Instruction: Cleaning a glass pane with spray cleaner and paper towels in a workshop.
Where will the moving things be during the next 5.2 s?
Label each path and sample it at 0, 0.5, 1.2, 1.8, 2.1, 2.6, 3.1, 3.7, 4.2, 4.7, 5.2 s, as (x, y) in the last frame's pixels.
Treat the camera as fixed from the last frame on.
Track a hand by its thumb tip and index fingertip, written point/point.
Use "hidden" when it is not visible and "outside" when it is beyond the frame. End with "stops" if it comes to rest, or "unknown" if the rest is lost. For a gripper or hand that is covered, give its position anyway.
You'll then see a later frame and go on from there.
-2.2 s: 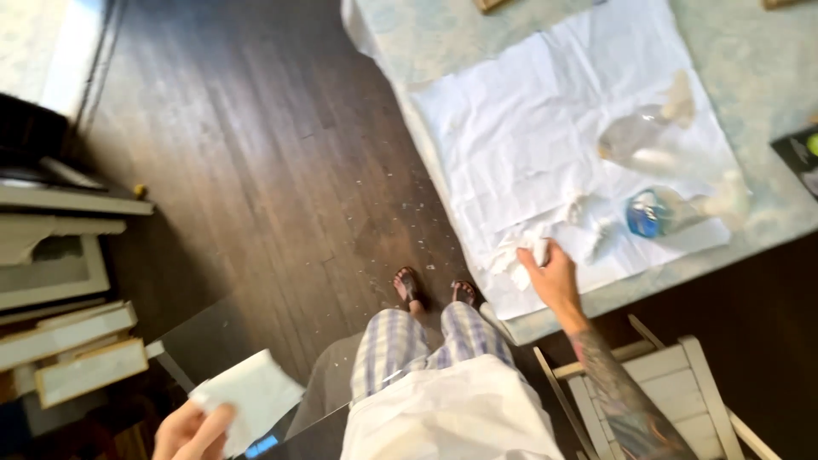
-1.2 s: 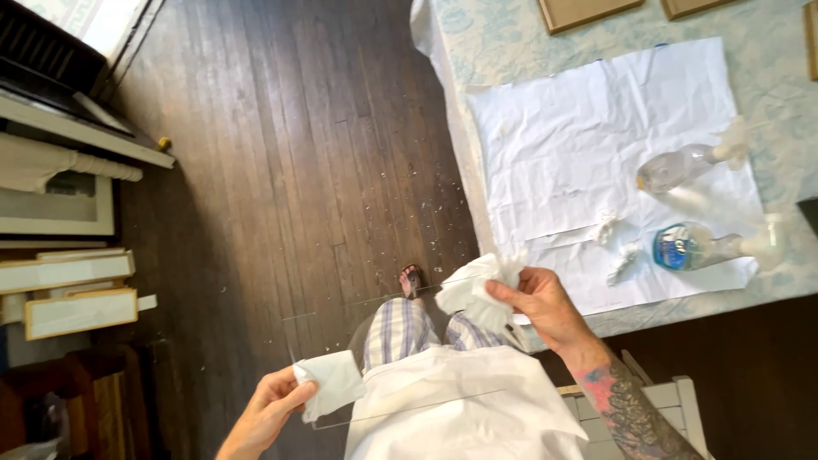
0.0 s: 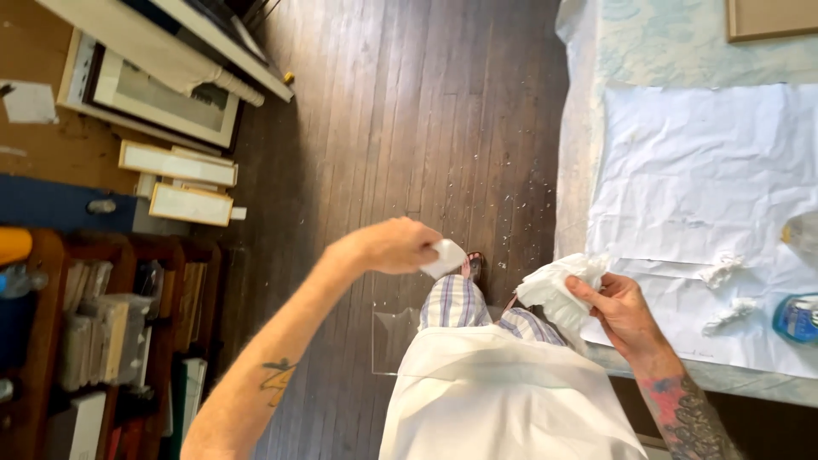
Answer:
clear glass pane: (470, 330) (482, 335) (477, 331) (478, 330) (480, 325) (475, 330) (481, 326) (486, 333) (472, 330) (480, 333) (503, 302)
folded white paper towel: (442, 258) (482, 274) (521, 293) (416, 284) (491, 290) (314, 243) (483, 281) (481, 290) (474, 285) stops
crumpled white paper towel: (562, 287) (567, 293) (577, 301) (563, 301) (567, 303) (563, 298) (563, 296) (566, 287) (631, 296) (567, 283) (571, 286)
left hand: (431, 254)/(428, 264) (480, 266)/(474, 281) (545, 291)/(541, 282) (443, 279)/(442, 272) (515, 288)/(517, 279) (330, 236)/(331, 234) (489, 279)/(486, 276) (485, 282)/(484, 286) (475, 279)/(465, 286) (479, 279)/(471, 286) (472, 283)/(450, 275)
right hand: (564, 279)/(569, 278) (569, 285)/(572, 284) (567, 292)/(569, 290) (565, 297)/(568, 294) (570, 296)/(573, 293) (564, 291)/(567, 288) (569, 292)/(572, 288) (565, 280)/(568, 284) (654, 286)/(649, 289) (565, 271)/(568, 278) (569, 279)/(567, 274)

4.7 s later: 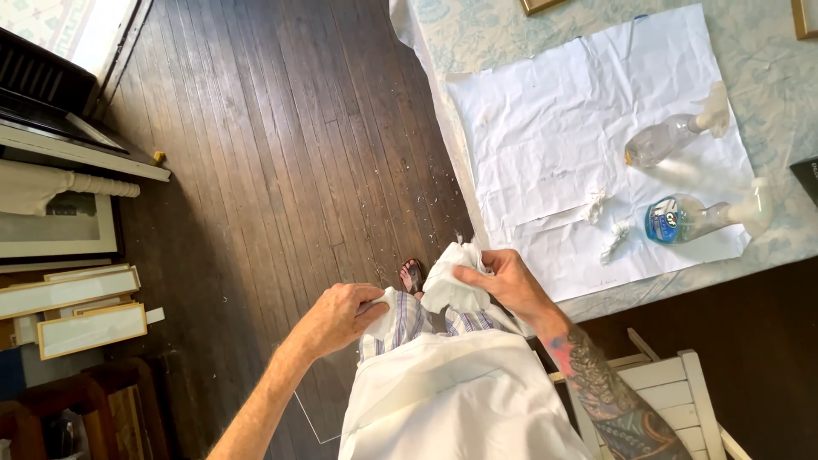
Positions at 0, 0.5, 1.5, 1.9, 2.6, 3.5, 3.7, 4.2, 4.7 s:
clear glass pane: (396, 358) (413, 316) (399, 359) stops
crumpled white paper towel: (455, 279) (459, 280) (510, 252) (473, 272) (464, 275) (464, 273) (461, 269) (461, 275) (479, 275)
left hand: (380, 306)/(376, 315) (385, 306)/(361, 308) (379, 309)/(373, 319) (385, 311)/(389, 309) (386, 312)/(390, 307) (386, 311)/(391, 307) (386, 311)/(391, 309) (387, 311)/(388, 315) (386, 312)/(391, 309)
right hand: (448, 269)/(455, 273) (454, 275)/(454, 270) (514, 234)/(516, 239) (496, 258)/(487, 270) (456, 269)/(457, 280) (462, 273)/(470, 273) (464, 276)/(473, 276) (469, 272)/(478, 280) (482, 267)/(479, 266)

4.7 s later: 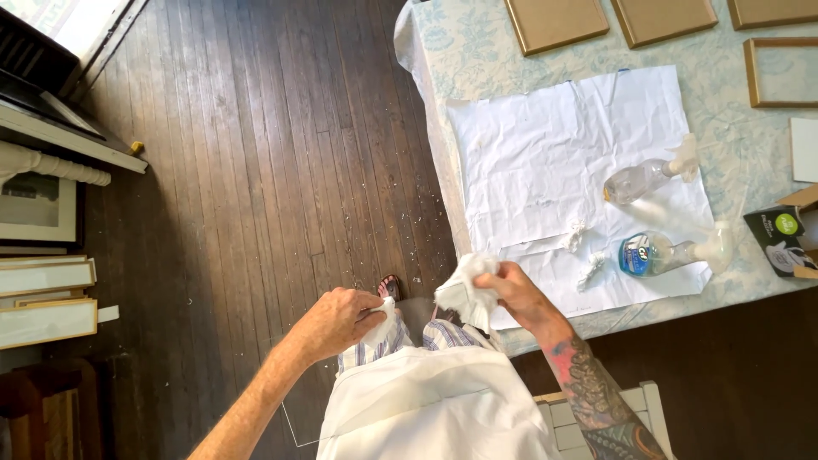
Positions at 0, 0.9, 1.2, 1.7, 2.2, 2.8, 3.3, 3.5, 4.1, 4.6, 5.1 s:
clear glass pane: (389, 363) (388, 365) (389, 366) (387, 365) (389, 366) (379, 370) (376, 377) (367, 372) (298, 252) (81, 314) (157, 338)
folded white paper towel: (380, 319) (380, 320) (381, 319) (377, 319) (376, 318) (364, 322) (345, 333) (340, 328) (195, 276) (29, 417) (139, 414)
crumpled white paper towel: (468, 289) (459, 290) (458, 289) (487, 286) (453, 290) (461, 354) (439, 299) (452, 343) (456, 259) (264, 245) (179, 213)
left hand: (377, 318)/(381, 315) (376, 319)/(376, 322) (377, 319)/(381, 319) (374, 316)/(379, 311) (372, 316)/(376, 311) (365, 312)/(352, 318) (361, 325)/(356, 328) (356, 323)/(353, 327) (177, 262)/(193, 255) outside/(24, 419) (113, 408)/(138, 409)
right hand: (472, 282)/(468, 281) (453, 288)/(448, 284) (459, 289)/(453, 282) (491, 277)/(484, 272) (444, 282)/(452, 295) (454, 359)/(455, 351) (431, 303)/(442, 314) (443, 358)/(452, 352) (472, 255)/(458, 254) (302, 211)/(307, 252) (179, 224)/(169, 198)

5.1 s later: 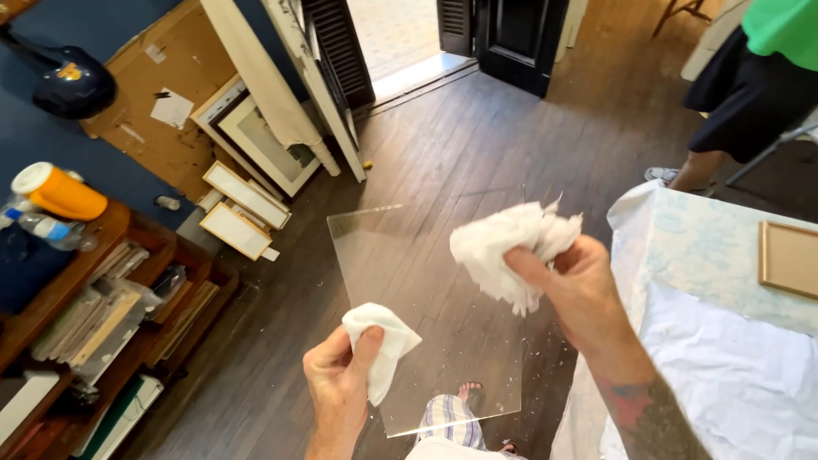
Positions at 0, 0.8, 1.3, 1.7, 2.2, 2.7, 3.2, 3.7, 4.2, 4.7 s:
clear glass pane: (437, 309) (454, 307) (459, 305) (444, 304) (449, 304) (451, 287) (461, 311) (458, 317) (456, 322) (453, 324)
folded white paper towel: (383, 345) (405, 346) (405, 343) (387, 345) (394, 341) (407, 326) (399, 344) (404, 352) stops
crumpled white paper towel: (511, 250) (539, 210) (586, 177) (543, 203) (532, 205) (541, 182) (570, 210) (569, 220) (571, 240) (570, 241)
left hand: (377, 330)/(384, 342) (400, 334)/(404, 349) (400, 328)/(407, 339) (381, 329)/(384, 352) (389, 329)/(392, 344) (399, 313)/(397, 335) (393, 331)/(396, 350) (400, 343)/(396, 359) (400, 347)/(385, 366) (398, 348)/(384, 364)
right hand: (510, 257)/(510, 238) (538, 198)/(539, 190) (592, 165)/(592, 152) (574, 196)/(555, 195) (532, 198)/(529, 194) (546, 167)/(552, 159) (595, 191)/(580, 183) (567, 221)/(569, 198) (567, 242)/(566, 221) (560, 248)/(564, 222)

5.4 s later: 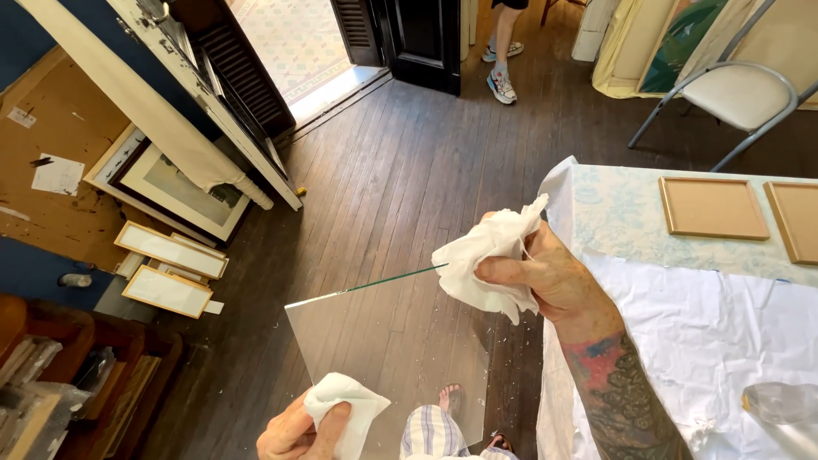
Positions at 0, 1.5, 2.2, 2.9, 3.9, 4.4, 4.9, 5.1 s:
clear glass pane: (396, 365) (412, 351) (401, 341) (382, 329) (393, 331) (416, 340) (407, 358) (403, 384)
folded white paper towel: (349, 408) (354, 407) (353, 372) (346, 372) (355, 365) (369, 357) (313, 326) (328, 292)
crumpled white paper towel: (489, 259) (498, 252) (516, 224) (435, 193) (440, 218) (453, 323) (501, 370) (500, 382)
left hand: (346, 403)/(337, 426) (349, 397)/(351, 416) (340, 352)/(356, 369) (337, 358)/(347, 373) (343, 349)/(355, 371) (358, 339)/(367, 335) (307, 318)/(313, 327) (332, 283)/(333, 288)
right hand: (482, 272)/(483, 236) (525, 229)/(488, 209) (531, 209)/(515, 200) (427, 179)/(427, 172) (434, 212)/(432, 213) (444, 319)/(444, 321) (491, 374)/(492, 374) (491, 391)/(498, 390)

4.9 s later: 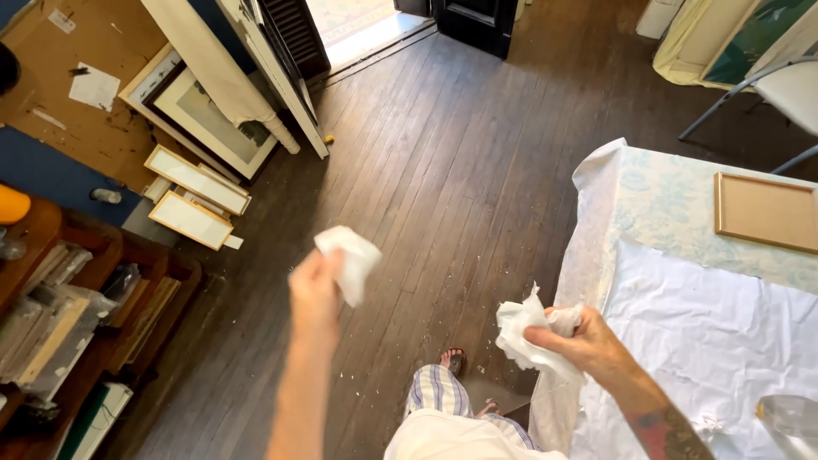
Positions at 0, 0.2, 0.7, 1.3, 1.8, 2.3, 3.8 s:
clear glass pane: (441, 307) (434, 331) (461, 355) (471, 365) (471, 365) (476, 357) (475, 378)
folded white paper towel: (350, 261) (371, 228) (431, 255) (456, 273) (457, 267) (470, 248) (480, 286)
crumpled white paper towel: (534, 332) (530, 344) (523, 412) (527, 419) (526, 424) (523, 426) (524, 419)
left hand: (346, 252)/(350, 262) (377, 220)/(375, 225) (438, 233)/(430, 252) (463, 249)/(461, 259) (475, 244)/(469, 253) (470, 234)/(466, 243) (470, 270)/(462, 282)
right hand: (523, 335)/(524, 335) (520, 352)/(527, 351) (517, 411)/(524, 423) (519, 419)/(520, 423) (519, 420)/(517, 422) (516, 421)/(513, 422) (540, 434)/(526, 420)

